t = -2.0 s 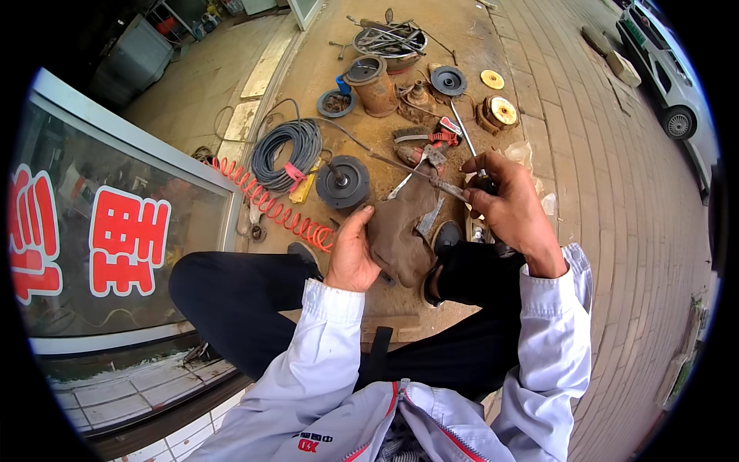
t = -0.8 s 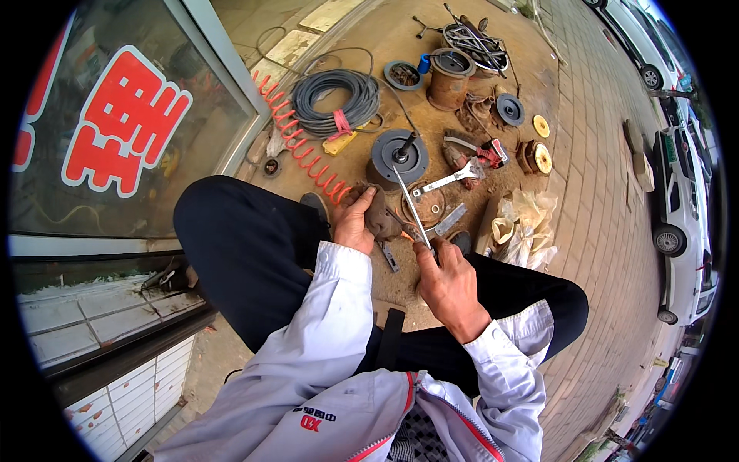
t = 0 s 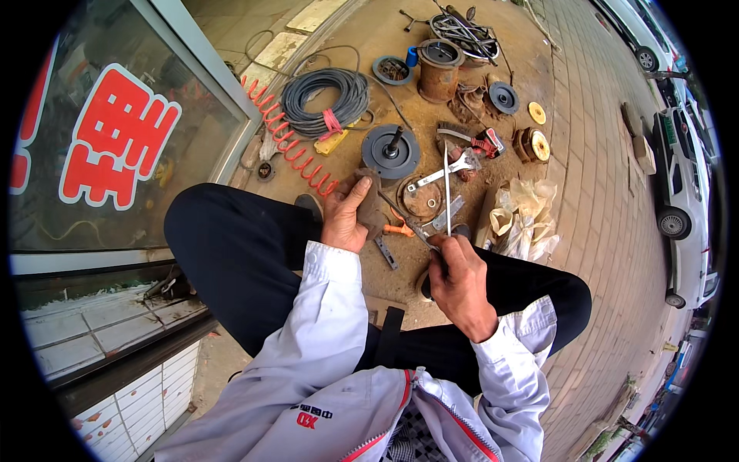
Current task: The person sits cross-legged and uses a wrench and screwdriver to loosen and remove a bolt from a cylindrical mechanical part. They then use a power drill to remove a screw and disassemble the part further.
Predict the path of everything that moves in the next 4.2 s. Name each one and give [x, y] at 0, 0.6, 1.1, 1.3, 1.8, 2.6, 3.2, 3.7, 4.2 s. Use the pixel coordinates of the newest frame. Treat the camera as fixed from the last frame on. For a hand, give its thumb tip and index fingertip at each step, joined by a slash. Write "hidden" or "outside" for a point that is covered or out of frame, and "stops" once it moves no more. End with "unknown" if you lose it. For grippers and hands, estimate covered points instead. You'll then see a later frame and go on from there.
brown cloth rag: [369, 203] [351, 199] [306, 165] [358, 193] [356, 188] [334, 184] [385, 205] [418, 216] [408, 214]
dark flat screwdriver with metal collar: [413, 226] [396, 229] [414, 227] [412, 225] [410, 224] [410, 243] [380, 243] [375, 240] [368, 241]
shiny flat screwdriver with black handle: [448, 214] [429, 220] [490, 241] [485, 240] [469, 240] [451, 250] [430, 243] [427, 234] [424, 232]
left hand: [365, 180]/[363, 172] [339, 172]/[337, 169] [331, 167]/[333, 143] [337, 173]/[336, 145] [346, 177]/[344, 147] [287, 165]/[285, 148] [361, 178]/[374, 161] [414, 222]/[429, 195] [418, 221]/[421, 189]
right hand: [438, 258]/[435, 241] [427, 271]/[419, 255] [446, 274]/[455, 269] [443, 273]/[448, 268] [437, 274]/[441, 268] [433, 280]/[432, 266] [414, 284]/[407, 265] [412, 273]/[406, 260] [409, 276]/[404, 263]

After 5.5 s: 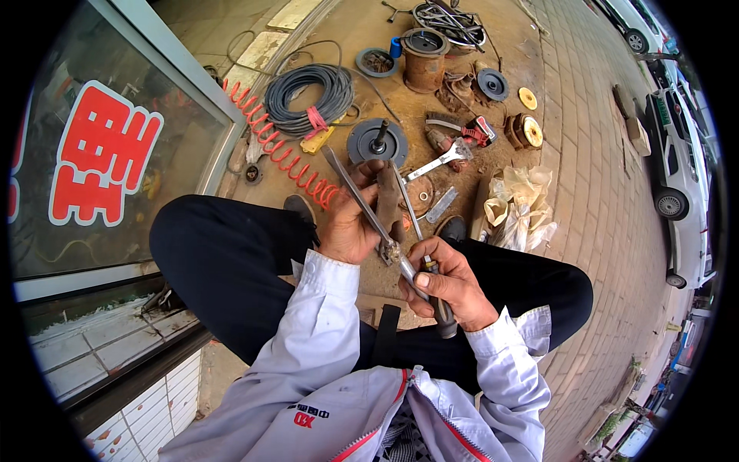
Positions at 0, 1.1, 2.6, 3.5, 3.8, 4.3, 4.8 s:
brown cloth rag: [386, 196] [361, 189] [373, 225] stops
dark flat screwdriver with metal collar: [381, 233] [349, 258] [317, 64] [298, 177] [305, 172] [320, 166] [334, 160]
shiny flat screwdriver with black handle: [420, 240] [399, 256] [500, 123] [416, 179] [417, 175] [415, 172] [433, 176]
left hand: [374, 185]/[380, 162] [363, 176]/[359, 166] [316, 66]/[293, 90] [287, 178]/[281, 178] [297, 174]/[290, 174] [306, 169]/[296, 171] [320, 167]/[310, 165]
right hand: [419, 277]/[414, 267] [388, 290]/[382, 277] [509, 152]/[510, 148] [428, 185]/[435, 187] [427, 179]/[436, 184] [426, 176]/[433, 182] [437, 179]/[442, 187]

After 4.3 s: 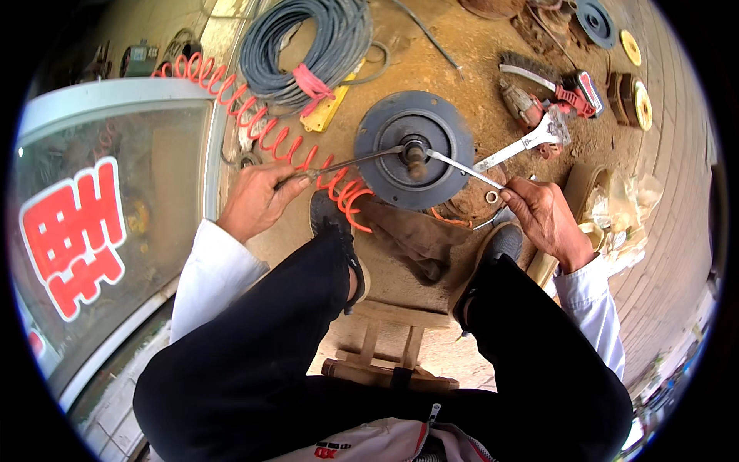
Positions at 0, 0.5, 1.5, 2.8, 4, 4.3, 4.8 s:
dark flat screwdriver with metal collar: [329, 169] [347, 164] [340, 160] [329, 162] stops
shiny flat screwdriver with black handle: [487, 180] [515, 184] [492, 185] [488, 178] stops
left hand: [305, 183]/[293, 182] [324, 180]/[312, 171] [318, 174]/[300, 168] [309, 174]/[290, 172] [313, 175]/[294, 174] stops
right hand: [504, 195]/[514, 200] [520, 197]/[526, 205] [510, 200]/[520, 207] [505, 192]/[516, 199] stops

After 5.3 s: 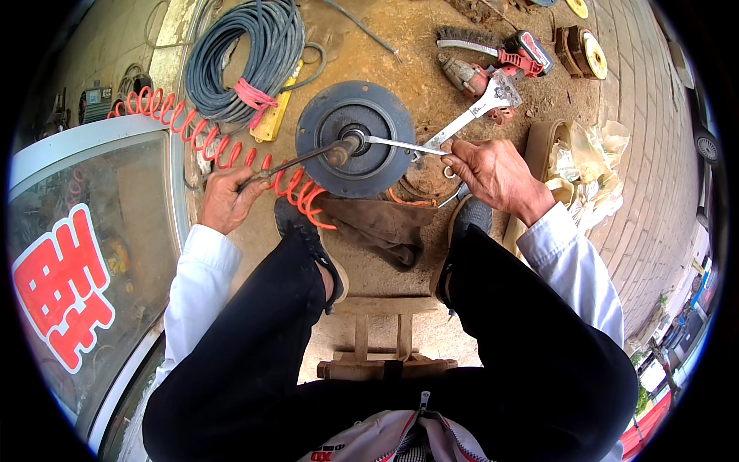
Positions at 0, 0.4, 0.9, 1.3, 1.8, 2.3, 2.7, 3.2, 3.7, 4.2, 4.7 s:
dark flat screwdriver with metal collar: [279, 169] [279, 170] [283, 167] [291, 165] [288, 170] [294, 170] [291, 171] [282, 175] [264, 182] [282, 176] [288, 171]
shiny flat screwdriver with black handle: [431, 150] [431, 151] [429, 151] [432, 151] [439, 152] [447, 156] [441, 157] [435, 161] [428, 162] [434, 159] [448, 156]
left hand: [266, 184]/[250, 185] [268, 184]/[251, 185] [270, 184]/[256, 182] [273, 184]/[255, 182] [273, 188]/[259, 183] [278, 190]/[262, 186] [276, 192]/[265, 183] [264, 195]/[249, 194] [256, 198]/[241, 201] [264, 197]/[251, 196] [274, 193]/[259, 185]
right hand: [447, 161]/[464, 164] [447, 162]/[465, 164] [448, 160]/[467, 164] [448, 162]/[466, 163] [453, 167]/[472, 171] [455, 166]/[473, 172] [451, 168]/[471, 173] [449, 172]/[468, 176] [447, 175]/[465, 176] [449, 173]/[470, 176] [456, 169]/[477, 177]

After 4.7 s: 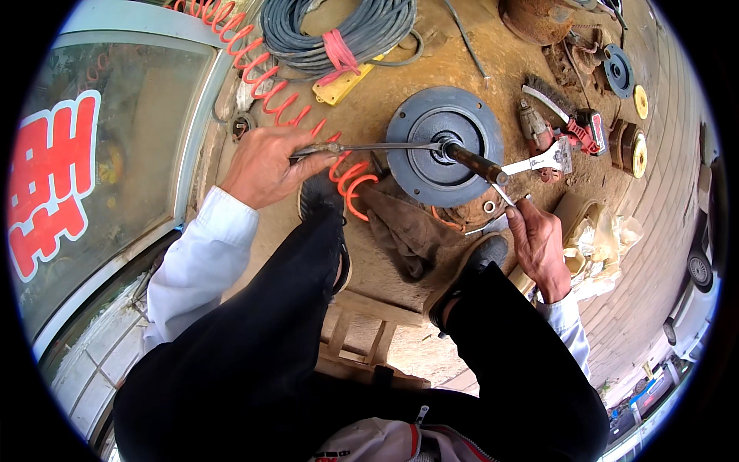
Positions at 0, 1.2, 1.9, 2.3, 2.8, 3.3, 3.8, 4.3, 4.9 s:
dark flat screwdriver with metal collar: [352, 147] [361, 148] [388, 149] [358, 154] [358, 151] [359, 150] [360, 150] [342, 157] [363, 159]
shiny flat screwdriver with black handle: [503, 195] [496, 193] stops
left hand: [330, 163]/[314, 148] [340, 162]/[316, 157] [361, 162]/[343, 160] [337, 168]/[322, 165] [338, 165]/[317, 160] [340, 165]/[318, 159] [340, 165]/[315, 158] [329, 173]/[309, 169] [342, 175]/[317, 168]
right hand: [508, 210]/[521, 224] [500, 205]/[513, 220] [496, 204]/[506, 215] [494, 205]/[507, 217] [495, 205]/[507, 217] [494, 205]/[505, 216] [492, 203]/[503, 214] [492, 204]/[503, 215] [495, 203]/[506, 219]

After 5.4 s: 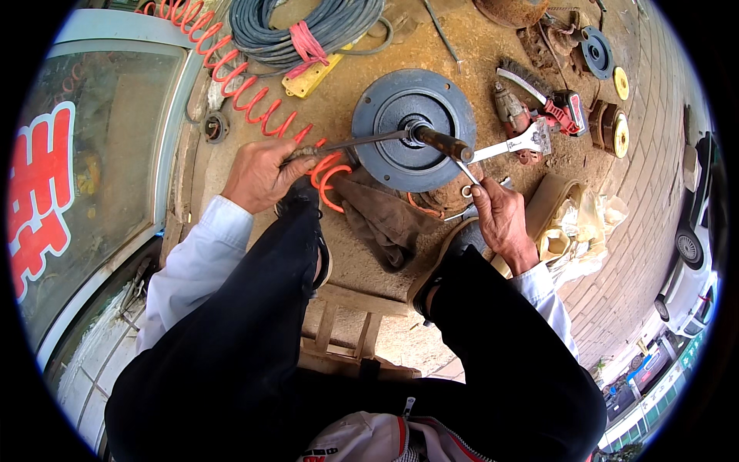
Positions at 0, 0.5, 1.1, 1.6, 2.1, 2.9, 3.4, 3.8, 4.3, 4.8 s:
dark flat screwdriver with metal collar: [333, 147] [335, 147] [332, 146] [263, 133] [270, 149] [275, 157] stops
shiny flat screwdriver with black handle: [469, 174] [467, 173] [463, 162] [486, 213] hidden hidden hidden hidden hidden hidden
left hand: [314, 165]/[295, 159] [317, 164]/[291, 157] [312, 161]/[290, 155] [259, 154]/[255, 167] [264, 167]/[258, 177] [264, 178]/[259, 171] stops
right hand: [472, 188]/[485, 202] [470, 187]/[483, 200] [467, 177]/[473, 189] [490, 194]/[498, 199] [444, 167]/[456, 138] [449, 160]/[447, 132] [440, 157]/[452, 135] [436, 162]/[451, 134] stops

